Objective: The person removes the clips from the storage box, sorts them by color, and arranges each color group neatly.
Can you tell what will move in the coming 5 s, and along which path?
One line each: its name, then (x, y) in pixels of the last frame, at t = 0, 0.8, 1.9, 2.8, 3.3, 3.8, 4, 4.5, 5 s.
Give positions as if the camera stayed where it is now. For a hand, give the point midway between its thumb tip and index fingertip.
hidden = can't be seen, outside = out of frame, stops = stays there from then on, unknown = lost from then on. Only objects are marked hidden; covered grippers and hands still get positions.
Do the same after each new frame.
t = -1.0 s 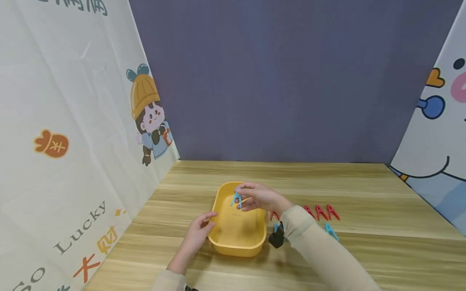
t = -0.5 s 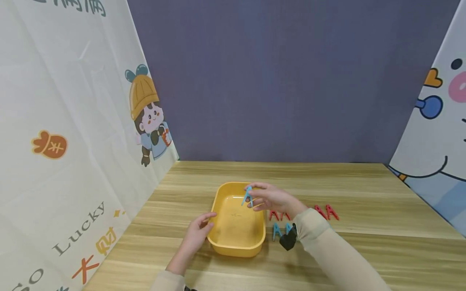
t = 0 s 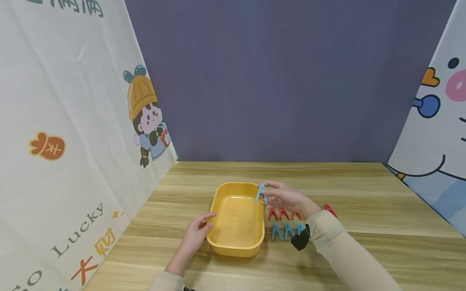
light blue plastic clip: (261, 192) (284, 188) (309, 189) (330, 196) (337, 203) (341, 211) (342, 214) (345, 226) (343, 231)
right hand: (261, 191) (285, 186) (313, 186) (335, 192) (341, 199) (344, 208) (346, 211) (347, 222) (345, 227)

